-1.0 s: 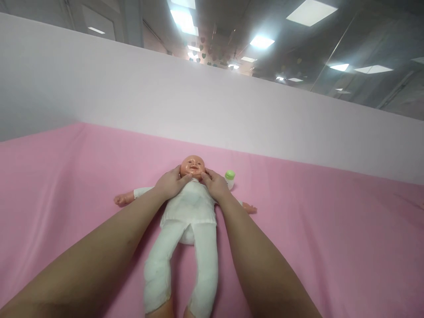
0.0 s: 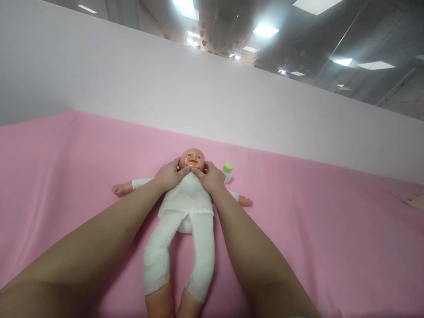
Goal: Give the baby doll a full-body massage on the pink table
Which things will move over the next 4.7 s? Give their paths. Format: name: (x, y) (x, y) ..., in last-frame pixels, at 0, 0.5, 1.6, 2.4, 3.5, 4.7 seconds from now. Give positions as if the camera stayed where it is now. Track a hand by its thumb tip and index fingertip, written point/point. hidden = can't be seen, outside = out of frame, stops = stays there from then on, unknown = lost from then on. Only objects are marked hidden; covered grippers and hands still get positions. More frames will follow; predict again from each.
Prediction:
left hand: (191, 167)/(188, 164) (184, 159)/(187, 162) (187, 161)/(187, 164) (184, 160)/(186, 163) stops
right hand: (192, 169)/(201, 163) (205, 162)/(202, 164) (201, 163)/(202, 165) (201, 164)/(201, 163) (204, 163)/(200, 169) (206, 168)/(203, 169)

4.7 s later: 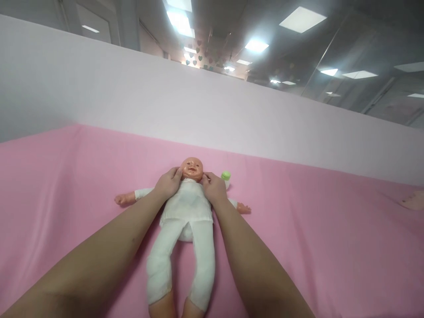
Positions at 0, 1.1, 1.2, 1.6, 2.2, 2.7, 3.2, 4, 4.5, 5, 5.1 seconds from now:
left hand: (181, 170)/(183, 174) (215, 167)/(219, 176) (211, 166)/(216, 174) (179, 167)/(193, 169) (169, 163)/(191, 166) (183, 167)/(201, 173) (180, 167)/(196, 169) (174, 165)/(193, 168) (182, 169)/(203, 174) (166, 163)/(185, 165) (167, 163)/(185, 165)
right hand: (204, 177)/(201, 178) (218, 190)/(220, 170) (220, 190)/(220, 170) (188, 194)/(189, 172) (158, 233)/(166, 191) (171, 210)/(183, 181) (158, 232)/(171, 185) (167, 224)/(169, 187) (169, 214)/(181, 180) (163, 224)/(170, 190) (163, 225)/(170, 191)

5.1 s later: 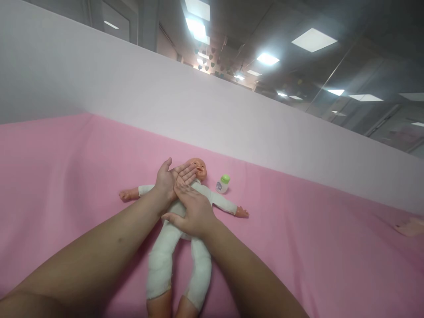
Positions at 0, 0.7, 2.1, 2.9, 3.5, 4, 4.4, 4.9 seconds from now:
left hand: (172, 159)/(189, 163) (185, 173)/(185, 178) (212, 234)/(218, 234) (180, 182)/(181, 186) (182, 183)/(180, 188) (183, 184)/(182, 186) (192, 193)/(199, 190) (204, 212)/(211, 207)
right hand: (164, 216)/(173, 185) (174, 210)/(170, 202) (213, 200)/(205, 193) (202, 201)/(195, 187) (169, 241)/(167, 210) (198, 195)/(198, 185) (212, 194)/(210, 192) (212, 194)/(209, 199)

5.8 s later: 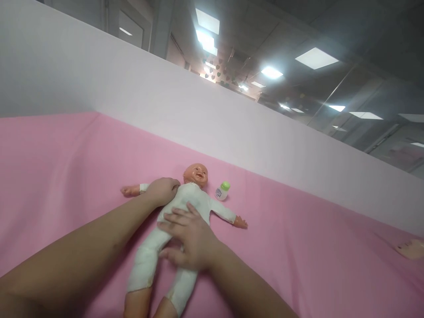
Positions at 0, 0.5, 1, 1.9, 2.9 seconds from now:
left hand: (177, 187)/(180, 189) (178, 187)/(180, 190) (185, 188)/(188, 189) (192, 201)/(195, 189) (180, 192)/(181, 188)
right hand: (160, 257)/(157, 226) (194, 203)/(191, 192) (213, 201)/(206, 196) (212, 200)/(204, 195) (183, 213)/(184, 196)

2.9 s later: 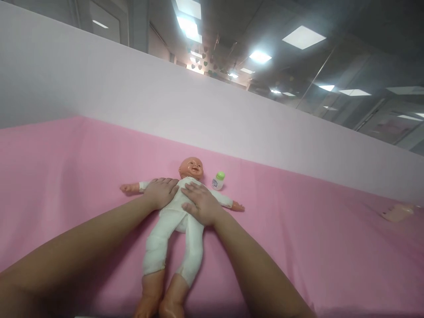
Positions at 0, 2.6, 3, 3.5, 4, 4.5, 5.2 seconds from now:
right hand: (182, 206)/(181, 190) (234, 190)/(235, 194) (234, 193)/(233, 191) (231, 195)/(234, 193) (233, 189)/(233, 195) (233, 195)/(233, 190) (231, 191)/(233, 196)

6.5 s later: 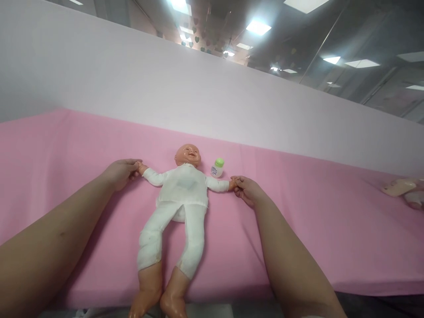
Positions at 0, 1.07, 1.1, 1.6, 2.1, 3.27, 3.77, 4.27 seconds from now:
right hand: (233, 181)/(233, 179) (232, 182)/(230, 179) (232, 183)/(231, 179) (231, 177)/(232, 183) (235, 183)/(233, 176) (235, 179)/(233, 177) (226, 177)/(227, 173) (216, 181)/(222, 171)

